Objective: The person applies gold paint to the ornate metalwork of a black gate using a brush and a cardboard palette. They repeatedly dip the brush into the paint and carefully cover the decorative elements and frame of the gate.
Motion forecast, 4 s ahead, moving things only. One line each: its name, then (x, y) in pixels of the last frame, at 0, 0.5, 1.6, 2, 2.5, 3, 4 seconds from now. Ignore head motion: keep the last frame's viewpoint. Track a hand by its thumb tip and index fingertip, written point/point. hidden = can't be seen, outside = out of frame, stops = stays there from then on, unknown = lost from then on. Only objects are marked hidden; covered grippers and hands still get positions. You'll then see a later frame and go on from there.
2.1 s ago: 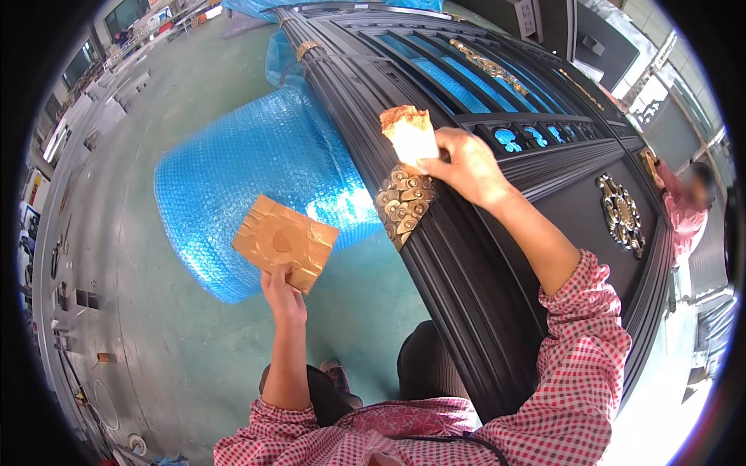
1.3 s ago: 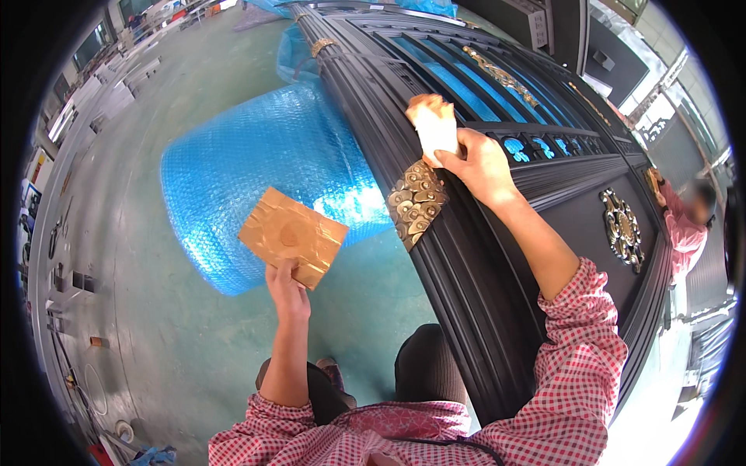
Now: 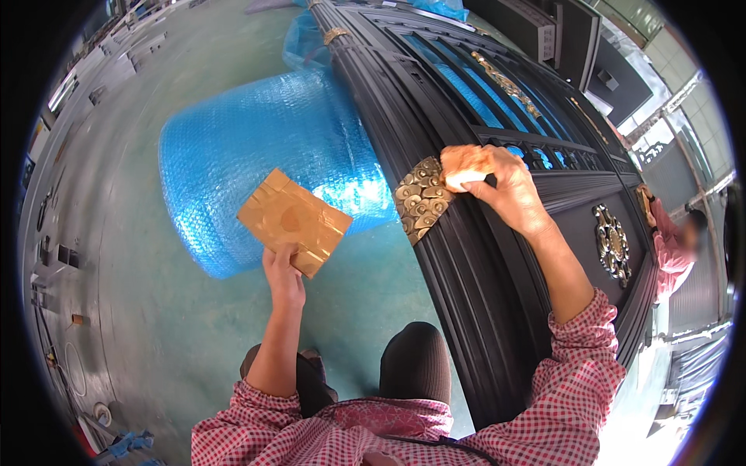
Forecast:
gold-painted cardboard palette: (294, 221) (291, 224) (298, 225) (302, 221) (301, 220) (303, 225) (392, 163)
paint-stained sponge brush: (466, 167) (458, 179) (449, 137) (433, 145) (421, 156) (435, 169) (479, 103)
left hand: (290, 244)/(287, 232) (289, 246)/(286, 234) (293, 246)/(291, 234) (302, 245)/(296, 227) (303, 243)/(298, 230) (304, 250)/(299, 233) (374, 216)/(382, 179)
right hand: (462, 192)/(463, 169) (461, 188)/(465, 172) (446, 165)/(444, 152) (436, 178)/(442, 161) (432, 190)/(442, 172) (443, 198)/(439, 176) (513, 126)/(504, 78)

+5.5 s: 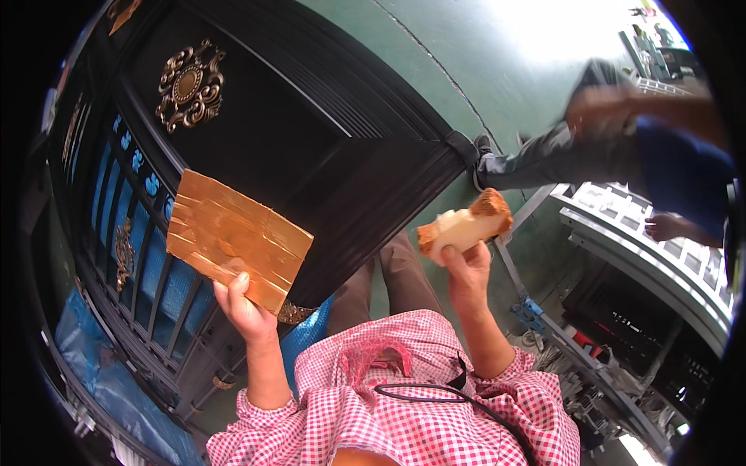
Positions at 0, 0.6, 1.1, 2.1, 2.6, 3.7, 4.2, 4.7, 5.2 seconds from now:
gold-painted cardboard palette: (237, 240) (314, 174) (358, 132) (362, 122) (381, 126) (376, 137) (366, 142) (345, 147) (342, 152)
paint-stained sponge brush: (464, 226) (501, 199) (507, 138) (494, 196) (471, 187) (466, 192) (476, 198) (469, 184) (488, 174)
left hand: (238, 278)/(227, 253) (314, 217)/(300, 183) (360, 165)/(348, 135) (365, 152)/(353, 123) (382, 155)/(375, 127) (380, 165)/(368, 136) (367, 166)/(357, 138) (346, 173)/(330, 146) (335, 177)/(322, 153)
right hand: (445, 252)/(448, 222) (492, 197)/(493, 192) (496, 140)/(498, 134) (487, 191)/(488, 189) (459, 183)/(469, 181) (457, 184)/(471, 179) (455, 185)/(476, 179) (464, 181)/(478, 172) (472, 176)/(486, 166)

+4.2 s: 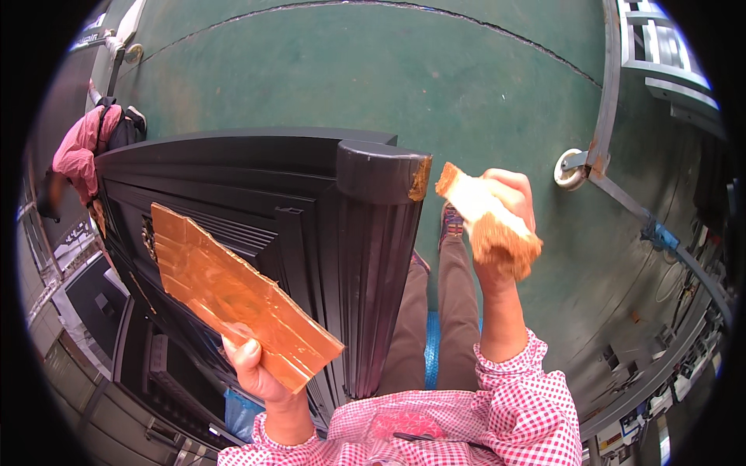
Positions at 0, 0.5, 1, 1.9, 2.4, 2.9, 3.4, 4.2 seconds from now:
gold-painted cardboard palette: (239, 297) (243, 295) (255, 289) (263, 281) (262, 274) (264, 276) stops
paint-stained sponge brush: (487, 218) (450, 215) (476, 170) (421, 113) (352, 77) (345, 96) (344, 109) (346, 118)
left hand: (248, 341)/(232, 296) (248, 346)/(238, 298) (254, 340)/(245, 298) (266, 332)/(253, 293) (271, 327)/(256, 292) (273, 330)/(260, 298) (272, 332)/(259, 300) (276, 336)/(262, 302)
right hand: (436, 216)/(468, 181) (441, 210)/(454, 179) (449, 190)/(463, 156) (421, 160)/(422, 125) (389, 120)/(381, 99) (381, 120)/(364, 100) (379, 123)/(356, 107) (373, 145)/(353, 126)

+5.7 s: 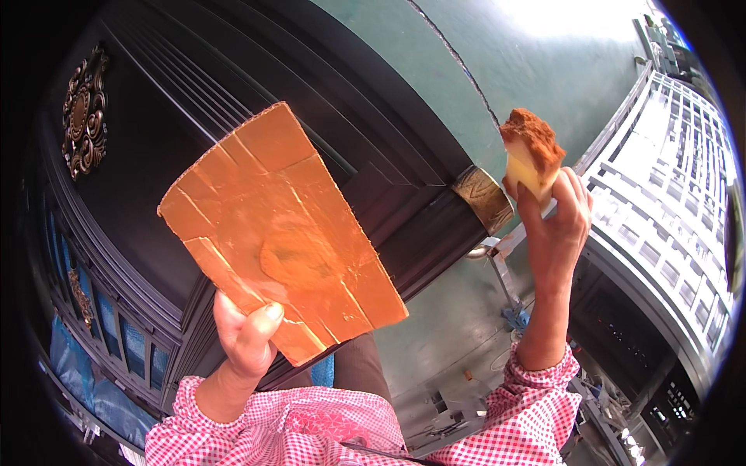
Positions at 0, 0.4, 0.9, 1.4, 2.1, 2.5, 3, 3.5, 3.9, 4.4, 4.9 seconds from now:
gold-painted cardboard palette: (281, 236) (280, 236) (276, 238) (271, 237) (275, 247) (292, 255) (306, 256) (303, 253) (302, 252) (289, 250) (283, 251)
paint-stained sponge brush: (530, 156) (478, 149) (479, 150) (517, 218) (498, 249) (493, 262) (482, 251) (510, 252) (542, 226) (507, 251) (486, 262)
left hand: (267, 315)/(250, 252) (267, 312)/(250, 250) (264, 315)/(248, 255) (256, 312)/(240, 245) (268, 322)/(247, 248) (292, 330)/(268, 253) (310, 329)/(281, 254) (307, 330)/(275, 251) (306, 331)/(272, 246) (288, 329)/(259, 251) (277, 324)/(252, 254)
right hand: (508, 193)/(530, 188) (495, 182)/(509, 177) (497, 185)/(512, 176) (491, 231)/(521, 215) (475, 242)/(495, 231) (468, 242)/(495, 235) (472, 239)/(493, 231) (492, 237)/(507, 231) (500, 230)/(524, 223) (479, 247)/(505, 237) (473, 244)/(493, 240)

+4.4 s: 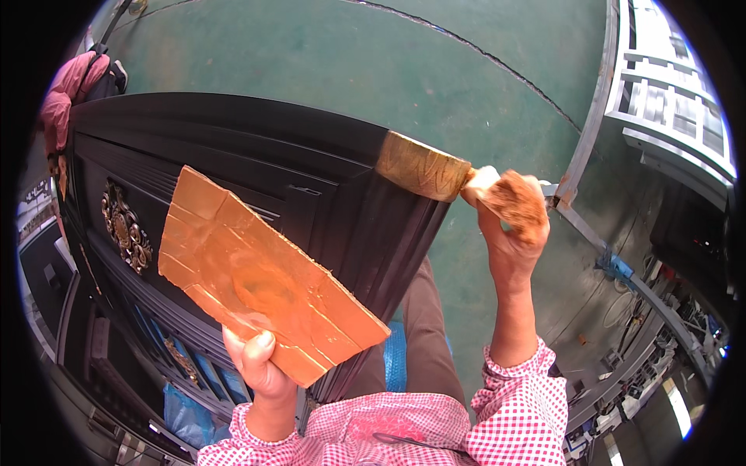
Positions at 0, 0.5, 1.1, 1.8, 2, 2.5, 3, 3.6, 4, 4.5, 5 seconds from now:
gold-painted cardboard palette: (259, 277) (257, 279) (255, 275) (253, 274) (251, 275) (243, 275) (240, 226) (289, 443) outside outside outside
paint-stained sponge brush: (504, 199) (484, 222) (509, 192) (448, 182) (453, 125) (454, 88) (538, 258) (461, 463) outside outside outside
left hand: (262, 340)/(244, 284) (256, 336)/(240, 287) (256, 338)/(240, 286) (255, 339)/(238, 285) (253, 340)/(234, 289) (249, 338)/(229, 290) (266, 302)/(251, 267) (338, 464)/(324, 441) outside outside outside
right hand: (467, 208)/(491, 183) (462, 207)/(479, 193) (479, 198)/(499, 176) (464, 181)/(472, 158) (461, 165)/(466, 144) (459, 137)/(471, 119) (556, 292)/(513, 280) outside/(457, 465) outside outside outside

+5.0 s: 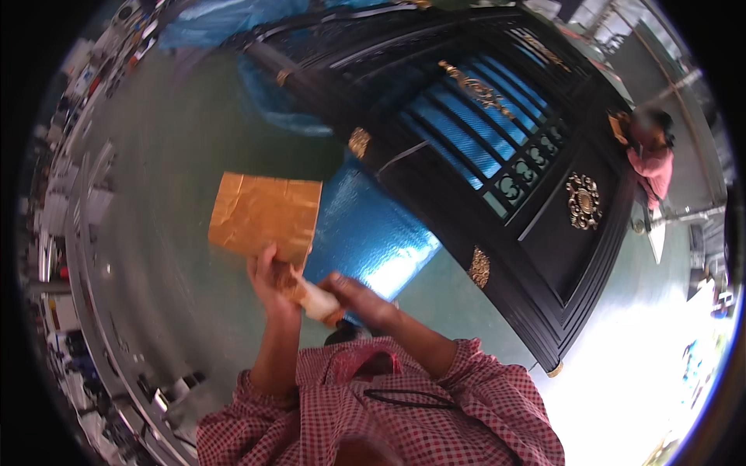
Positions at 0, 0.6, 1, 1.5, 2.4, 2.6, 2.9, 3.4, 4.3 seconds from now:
gold-painted cardboard palette: (266, 218) (171, 213) (129, 217) (116, 187) (166, 79) (178, 63) (200, 50) (255, 21) outside
paint-stained sponge brush: (312, 297) (210, 259) (156, 251) (142, 216) (170, 110) (176, 95) (190, 84) (228, 53) (395, 43)
left hand: (272, 240)/(276, 231) (178, 227)/(179, 216) (135, 226)/(136, 217) (120, 195)/(125, 189) (164, 86)/(172, 84) (173, 71)/(181, 69) (194, 59)/(201, 60) (245, 27)/(251, 31) (338, 0)/(344, 0)
right hand: (336, 274)/(321, 286) (234, 291)/(226, 276) (174, 269)/(167, 265) (162, 256)/(164, 245) (169, 125)/(174, 128) (174, 133)/(179, 134) (200, 90)/(193, 104) (232, 58)/(227, 63) (382, 40)/(388, 46)

